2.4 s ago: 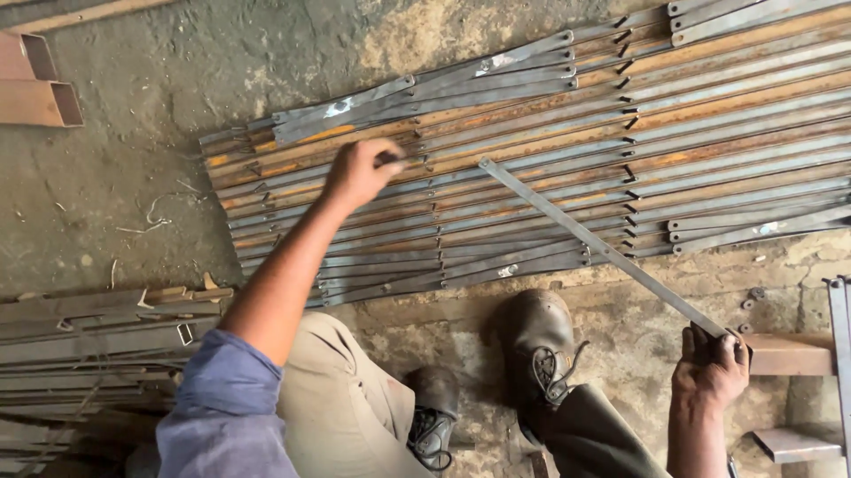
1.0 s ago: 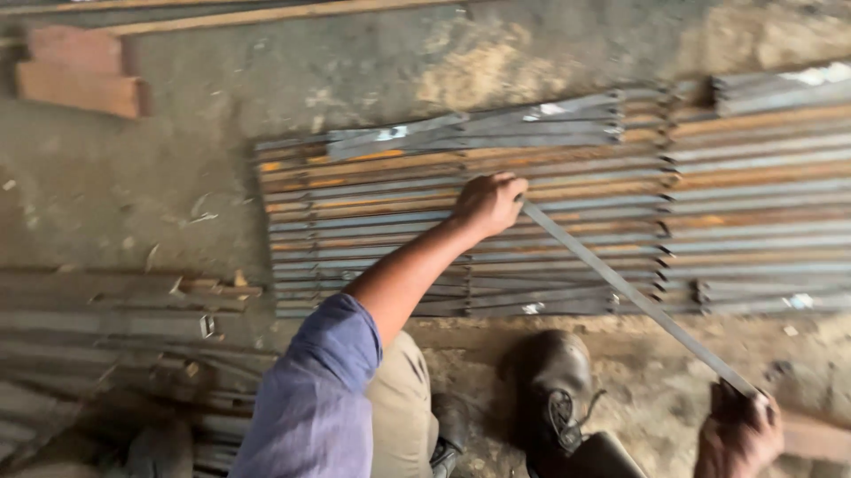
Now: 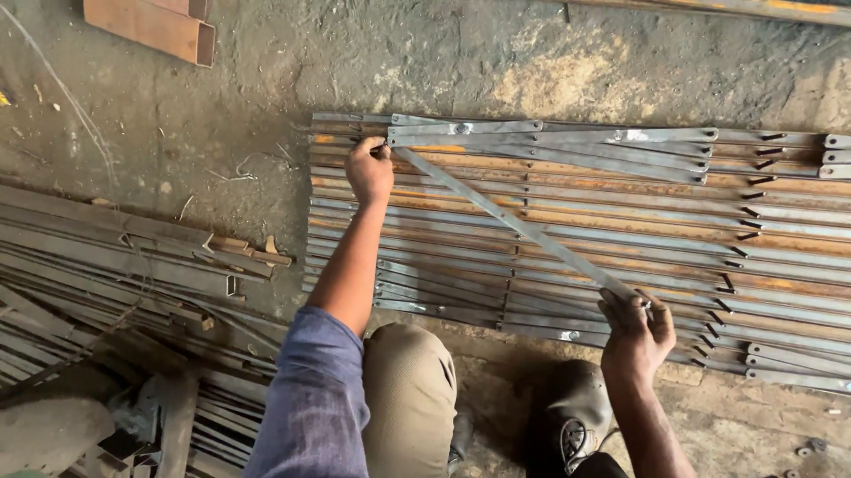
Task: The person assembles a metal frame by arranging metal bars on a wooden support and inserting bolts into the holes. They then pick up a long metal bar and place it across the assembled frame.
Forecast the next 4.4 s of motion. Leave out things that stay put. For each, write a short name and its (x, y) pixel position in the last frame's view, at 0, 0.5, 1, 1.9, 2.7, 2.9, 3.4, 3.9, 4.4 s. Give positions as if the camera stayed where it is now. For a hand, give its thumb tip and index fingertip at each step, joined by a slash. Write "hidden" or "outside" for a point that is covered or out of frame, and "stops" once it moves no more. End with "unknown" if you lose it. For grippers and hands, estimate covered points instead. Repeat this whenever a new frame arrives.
long flat grey metal bar: (521, 227) (519, 225) (525, 223) (540, 204) (520, 193) (521, 193) (500, 189) (489, 203) (558, 264)
left hand: (387, 146)/(382, 139) (387, 144)/(384, 142) (384, 146)/(382, 144) (387, 150)/(385, 145) (504, 211)/(498, 183) (503, 212)/(498, 186) (465, 206)/(458, 186) (447, 227)/(445, 201) (441, 232)/(442, 208)
right hand: (639, 299)/(639, 295) (638, 295)/(640, 296) (647, 287)/(649, 285) (680, 255)/(685, 254) (664, 215)/(664, 214) (659, 217)/(658, 216) (634, 206)/(637, 207) (624, 210)/(632, 202) outside

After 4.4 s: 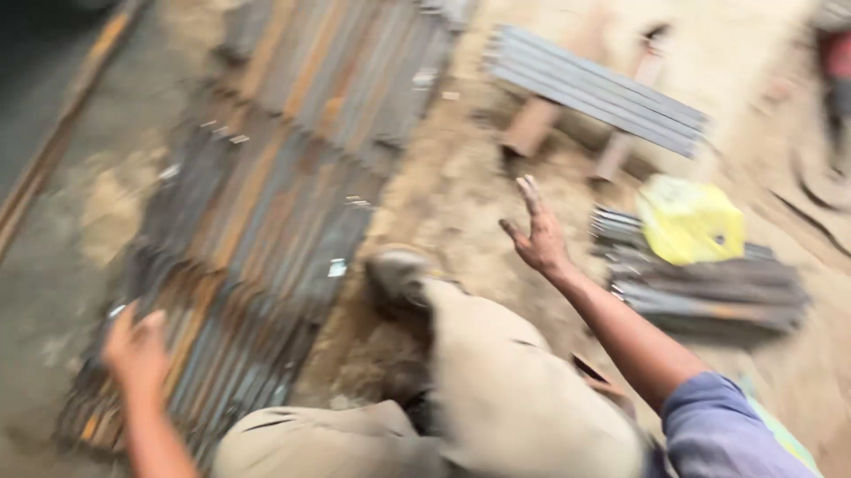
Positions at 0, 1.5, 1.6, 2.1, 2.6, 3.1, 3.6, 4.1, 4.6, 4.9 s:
left hand: (158, 315)/(138, 304) outside outside outside outside outside outside outside outside outside
right hand: (508, 222)/(526, 182) (709, 278)/(727, 261) (680, 272)/(697, 250) (564, 295)/(562, 237) unknown

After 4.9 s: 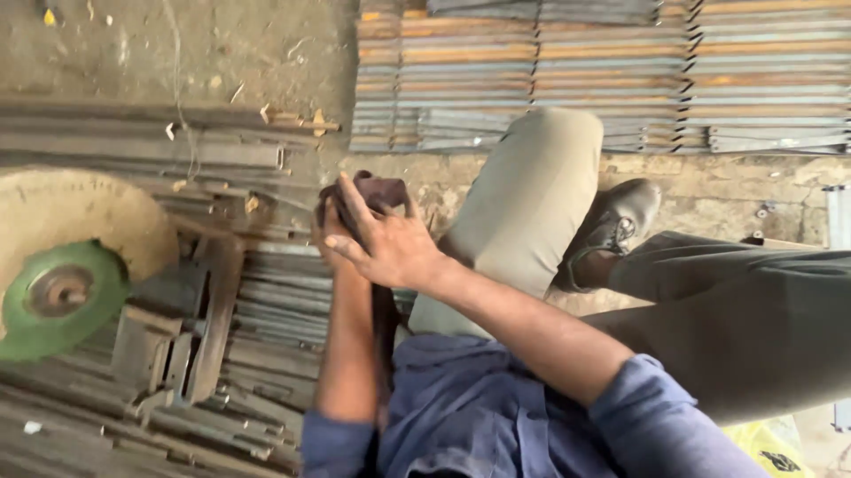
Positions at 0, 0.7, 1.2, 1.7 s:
dark maroon cloth rag: (372, 219) (339, 305) stops
left hand: (360, 207)/(342, 196) (349, 258)/(330, 234) (448, 320)/(455, 308) (452, 384)/(459, 372)
right hand: (336, 243)/(355, 178) (492, 230)/(457, 195) (562, 334)/(571, 263) (545, 402)/(558, 333)

